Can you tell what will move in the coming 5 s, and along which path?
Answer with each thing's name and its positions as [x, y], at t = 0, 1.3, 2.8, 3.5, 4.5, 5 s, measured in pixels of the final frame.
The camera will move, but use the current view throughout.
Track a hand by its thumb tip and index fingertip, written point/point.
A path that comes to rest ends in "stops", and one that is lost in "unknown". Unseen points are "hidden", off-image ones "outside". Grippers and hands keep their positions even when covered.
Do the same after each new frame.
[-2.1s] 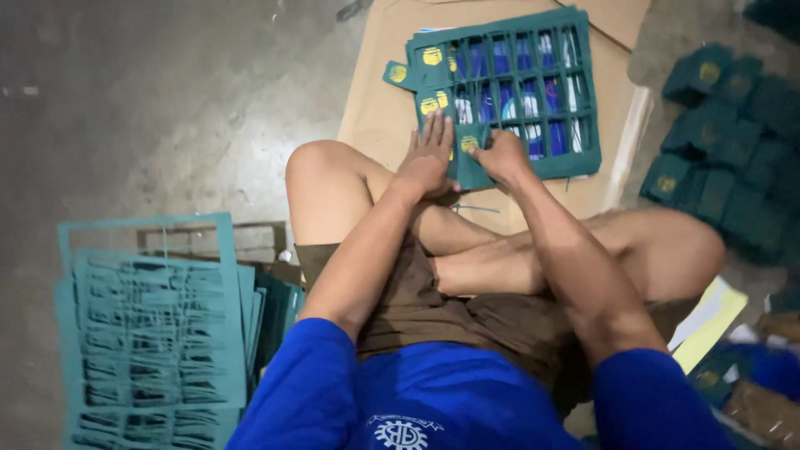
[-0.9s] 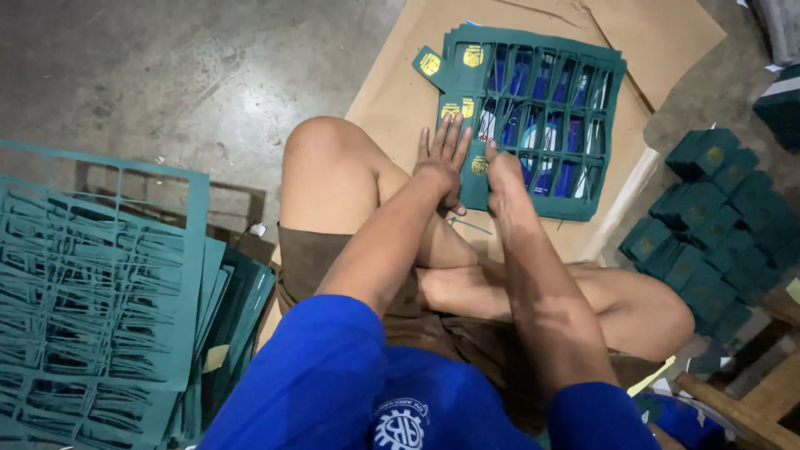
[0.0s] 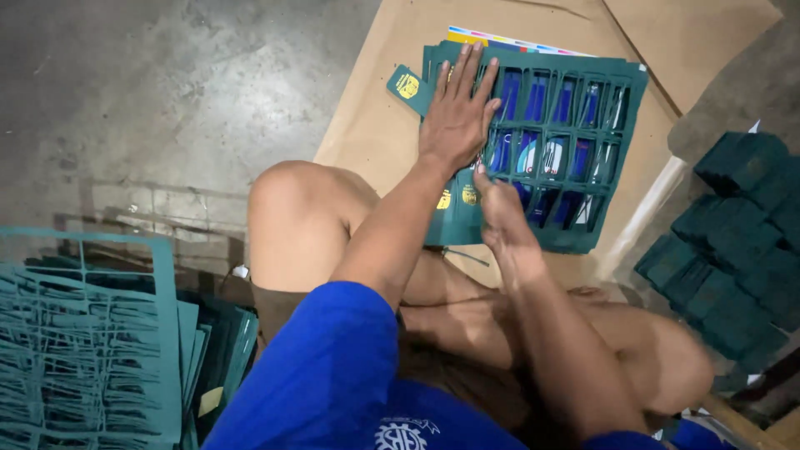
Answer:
stack of green die-cut sheets: [531, 148] [530, 162] [535, 189] [533, 177] [520, 179] [528, 180]
thick bundle of green tags: [468, 202] [461, 215] [465, 205] [464, 190] [457, 190] [448, 186]
left hand: [497, 103]/[494, 59] [496, 112]/[498, 71] [446, 63]/[478, 97] [475, 200]/[457, 162] [466, 177]/[459, 170] [462, 204]/[456, 194]
right hand: [480, 170]/[475, 176] [481, 188]/[470, 189] [479, 179]/[468, 172] [479, 165]/[460, 168] [472, 170]/[455, 172] [470, 169]/[462, 175]

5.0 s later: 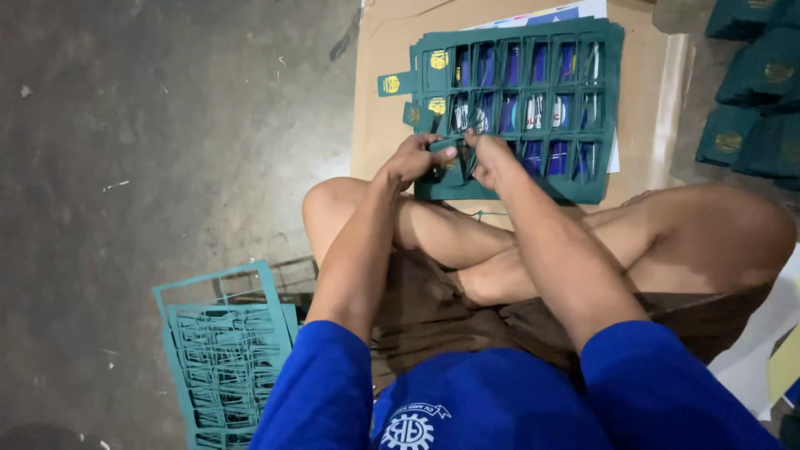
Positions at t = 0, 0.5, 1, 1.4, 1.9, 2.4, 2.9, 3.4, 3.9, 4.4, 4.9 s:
stack of green die-cut sheets: [515, 112] [494, 103] stops
thick bundle of green tags: [448, 150] [450, 159] [452, 150] [457, 148] [506, 111] [514, 140] [468, 168] [440, 168] [393, 160] [427, 164] [436, 172]
single green tag with yellow logo: hidden hidden hidden hidden hidden hidden hidden hidden hidden [459, 152] [466, 168]
left hand: [454, 153]/[450, 149] [447, 141]/[444, 148] [451, 142]/[453, 146] [423, 104]/[449, 133] [430, 107]/[453, 140] [413, 110]/[433, 113] [450, 145]/[462, 136] [411, 134]/[438, 126] [367, 122]/[389, 134] [461, 165]/[451, 158] [458, 161]/[457, 161]
right hand: [468, 132]/[464, 140] [461, 133]/[459, 147] [443, 166]/[458, 136] [448, 168]/[461, 152] [514, 114]/[507, 115] [510, 145]/[510, 141] [468, 183]/[474, 156] [459, 195]/[456, 166] [447, 173]/[443, 167] [474, 140]/[474, 137] [478, 150]/[477, 144]

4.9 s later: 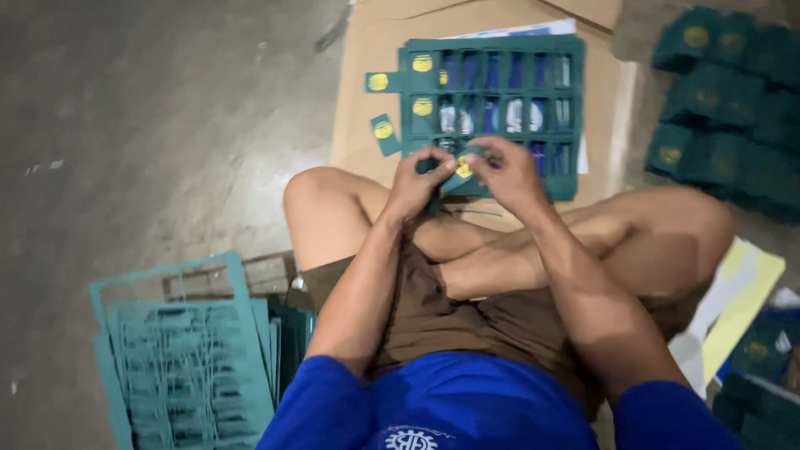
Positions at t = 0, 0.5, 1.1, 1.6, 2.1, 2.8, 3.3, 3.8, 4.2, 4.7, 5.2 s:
thick bundle of green tags: [431, 175] [409, 187] [412, 194] [411, 180] [416, 171] [426, 188] [448, 189] [448, 190] [447, 188] [465, 193] [462, 195]
single green tag with yellow logo: [461, 171] [725, 212] hidden hidden hidden hidden hidden hidden hidden hidden hidden
small bunch of green tags: hidden hidden hidden hidden hidden hidden hidden hidden [673, 385] [596, 227] [468, 184]
left hand: [454, 164]/[451, 164] [396, 144]/[414, 152] [398, 150]/[412, 165] [407, 140]/[418, 158] [407, 129]/[419, 145] [415, 139]/[428, 159] [428, 141]/[465, 157] [428, 140]/[471, 157] [429, 139]/[466, 157] [450, 143]/[494, 157] [446, 146]/[492, 164]
right hand: [474, 154]/[472, 148] [755, 229]/[744, 226] [759, 173]/[776, 157] outside [758, 208]/[755, 211] [635, 389]/[672, 387] [680, 420]/[688, 422] unknown

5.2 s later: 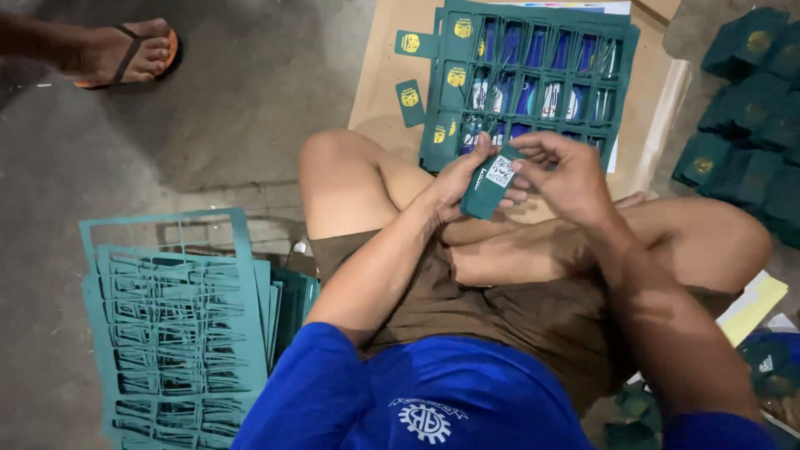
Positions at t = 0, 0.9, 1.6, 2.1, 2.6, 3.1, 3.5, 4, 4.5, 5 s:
thick bundle of green tags: [488, 188] [479, 187] [478, 172] [475, 172] [510, 156] [479, 157] [488, 174] [492, 169] [484, 170] [491, 164]
left hand: [481, 134]/[523, 159] [486, 147]/[499, 156] [487, 149]/[495, 161] [474, 171]/[480, 165] [459, 123]/[495, 143] [464, 107]/[481, 114] [467, 114]/[483, 147] [474, 129]/[494, 162] [487, 136]/[510, 165] [485, 132]/[512, 153]
right hand: [513, 167]/[512, 146] [467, 227]/[489, 133] [467, 213]/[500, 115] [482, 209]/[496, 123] [508, 168]/[516, 142] [488, 190]/[495, 153] [497, 200]/[506, 162] [522, 173]/[514, 163] [537, 164]/[527, 169] [526, 164]/[517, 161]

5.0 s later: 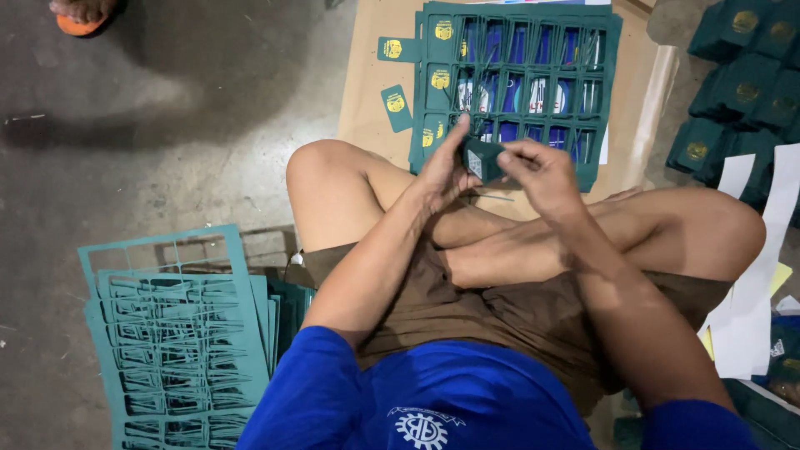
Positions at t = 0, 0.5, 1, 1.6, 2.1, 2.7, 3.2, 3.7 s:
thick bundle of green tags: [475, 159] [476, 163] [482, 151] [485, 159] [464, 170] [452, 175] [430, 173] [432, 174]
white paper strips: [754, 262] [754, 262] [754, 262] [754, 262] [754, 262] [754, 262] [754, 262] [718, 273]
left hand: [468, 127]/[496, 147] [463, 130]/[472, 134] [471, 128]/[470, 115] [464, 127]/[486, 149] [470, 137]/[479, 169] [470, 140]/[499, 171] [446, 142]/[454, 168] [448, 145]/[456, 169]
right hand: [508, 157]/[500, 154] [507, 162]/[486, 164] [496, 169]/[501, 134] [501, 161]/[501, 149] [524, 149]/[513, 152] [525, 157]/[511, 156] [748, 192]/[778, 170] [661, 248]/[761, 241]

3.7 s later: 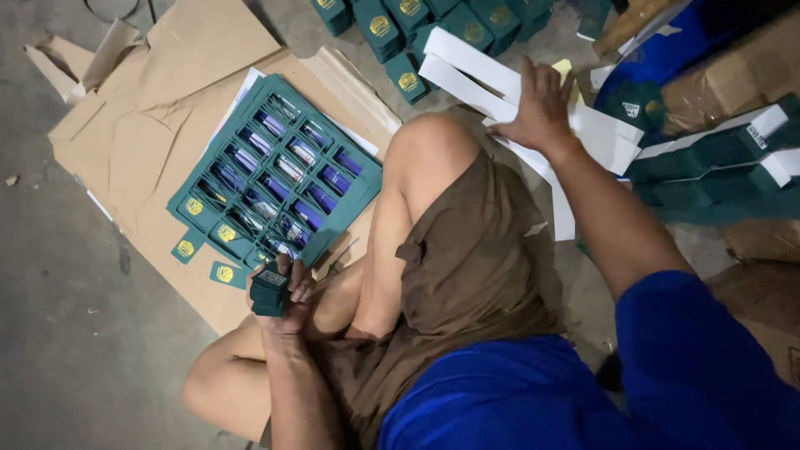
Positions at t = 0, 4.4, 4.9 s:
white paper strips: [531, 106] [532, 168] [532, 168]

